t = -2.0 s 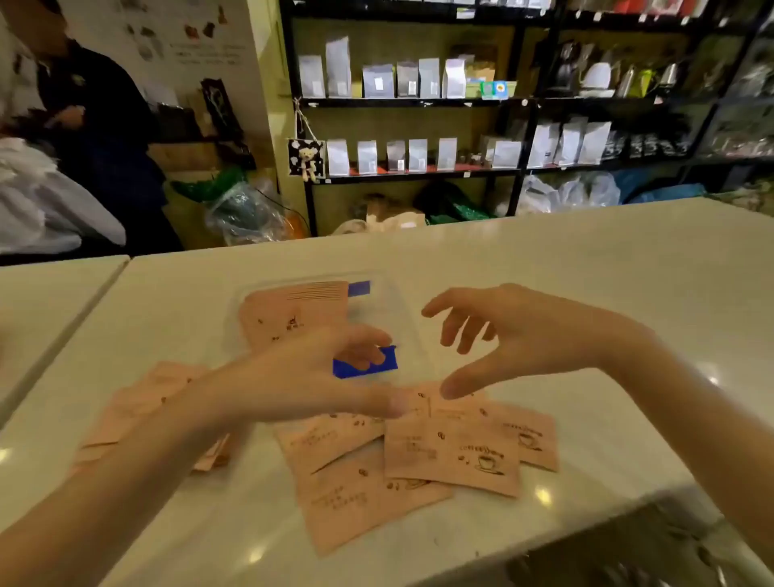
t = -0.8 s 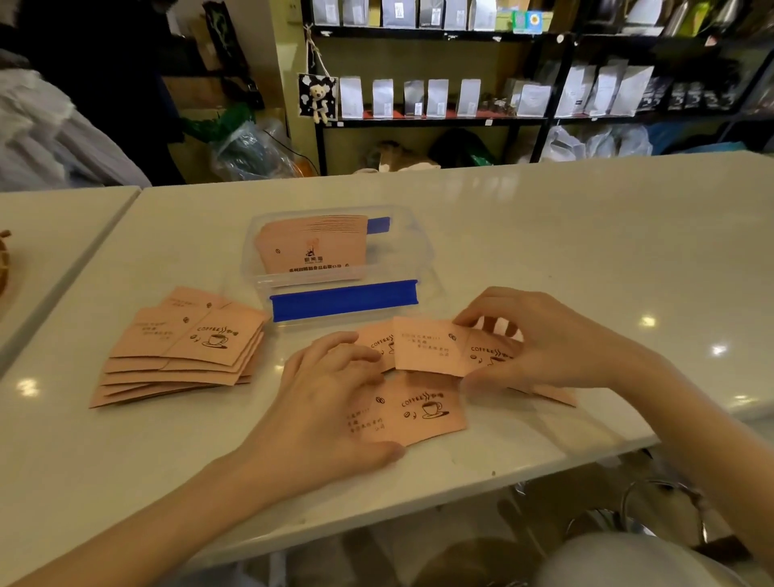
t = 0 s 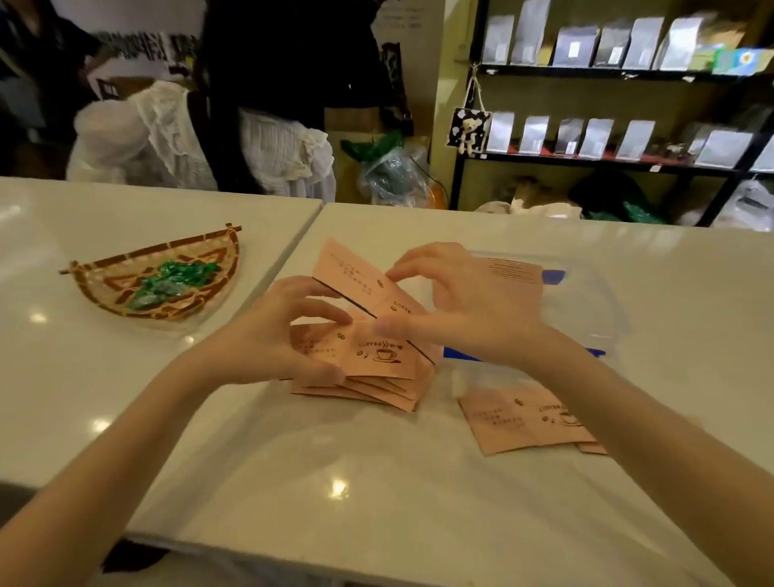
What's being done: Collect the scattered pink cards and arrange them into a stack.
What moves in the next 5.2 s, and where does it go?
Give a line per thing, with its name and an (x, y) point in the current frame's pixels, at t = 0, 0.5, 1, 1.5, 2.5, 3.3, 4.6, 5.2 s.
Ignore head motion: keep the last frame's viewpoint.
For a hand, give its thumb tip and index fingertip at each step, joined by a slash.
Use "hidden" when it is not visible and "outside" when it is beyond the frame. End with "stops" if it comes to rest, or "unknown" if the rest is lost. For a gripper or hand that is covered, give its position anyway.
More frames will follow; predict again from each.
pink printed card: (376, 297) (366, 342) (420, 353) (420, 353) (420, 353) hidden hidden hidden
pink printed card: (357, 347) (320, 352) hidden hidden hidden hidden hidden hidden
pink printed card: (527, 418) (527, 418) (527, 418) (554, 418) (500, 373) (344, 357) hidden hidden
pink printed card: (743, 497) (743, 497) (743, 497) (702, 474) (618, 341) (376, 328) (398, 350) (398, 350)
pink printed card: (593, 447) (593, 447) (593, 447) (593, 447) (593, 447) (593, 447) (593, 447) (655, 444)
left hand: (350, 383)/(365, 323) (349, 377)/(344, 299) (474, 336)/(480, 297) (651, 487)/(616, 377) (538, 420)/(544, 298) (372, 382)/(369, 283) (679, 473)/(645, 383) (659, 470)/(595, 411)
right hand: (368, 323)/(373, 274) (358, 370)/(366, 311) (449, 357)/(448, 277) (692, 509)/(664, 391) (616, 382)/(608, 299) (362, 354)/(369, 290) (680, 435)/(659, 365) (685, 483)/(667, 415)

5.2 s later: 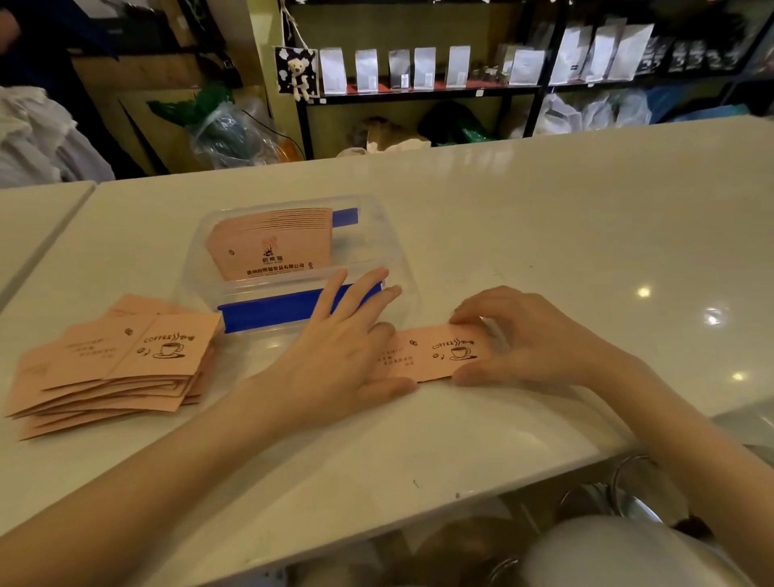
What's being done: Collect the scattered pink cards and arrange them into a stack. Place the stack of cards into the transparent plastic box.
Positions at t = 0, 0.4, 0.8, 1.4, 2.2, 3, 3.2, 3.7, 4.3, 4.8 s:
stack of pink cards: (111, 375) (111, 375) (111, 375) (111, 375) (143, 366) (111, 371) (99, 376) (127, 393) (207, 363) (332, 359)
pink printed card: (426, 353) (347, 302) (109, 278) (63, 361) hidden hidden hidden hidden hidden hidden
left hand: (425, 377)/(387, 338) (342, 340)/(340, 268) (88, 328)/(112, 240) (29, 407)/(85, 327) (63, 404)/(82, 345) (52, 432)/(60, 338) (52, 441)/(50, 336) (93, 449)/(60, 316) (161, 415)/(135, 289) (298, 412)/(290, 305)
right hand: (449, 379)/(441, 323) (383, 333)/(373, 268) (152, 310)/(164, 234) (97, 399)/(123, 325) (151, 369)/(191, 325) (116, 405)/(134, 305) (108, 437)/(112, 311) (156, 442)/(163, 348) (246, 408)/(244, 340) (371, 408)/(345, 329)

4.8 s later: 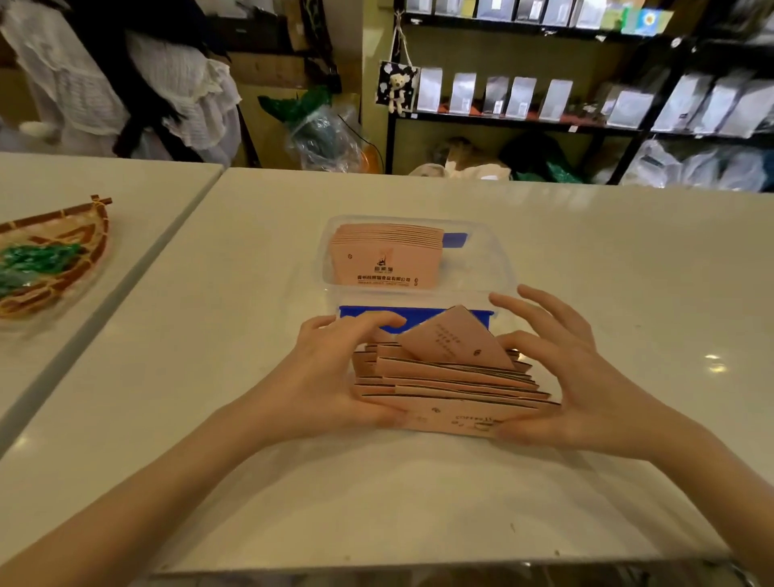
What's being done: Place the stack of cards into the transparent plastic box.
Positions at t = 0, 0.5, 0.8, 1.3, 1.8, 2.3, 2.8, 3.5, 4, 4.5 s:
stack of pink cards: (450, 382) (450, 390) (450, 389) (444, 384) (438, 378) (441, 380) (442, 380) (422, 230) (393, 262) (391, 277)
left hand: (417, 427)/(418, 322) (428, 425)/(440, 300) (400, 420)/(415, 337) (414, 418)/(377, 306) (426, 415)/(407, 339) (420, 417)/(402, 321) (415, 415)/(418, 345) (389, 249)/(398, 199) (367, 276)/(373, 237) (365, 287)/(373, 252)
right hand: (485, 441)/(472, 358) (486, 448)/(465, 347) (495, 441)/(486, 355) (470, 438)/(484, 349) (462, 429)/(470, 334) (469, 420)/(467, 344) (473, 421)/(463, 328) (455, 248)/(450, 201) (419, 275)/(413, 241) (406, 286)/(406, 250)

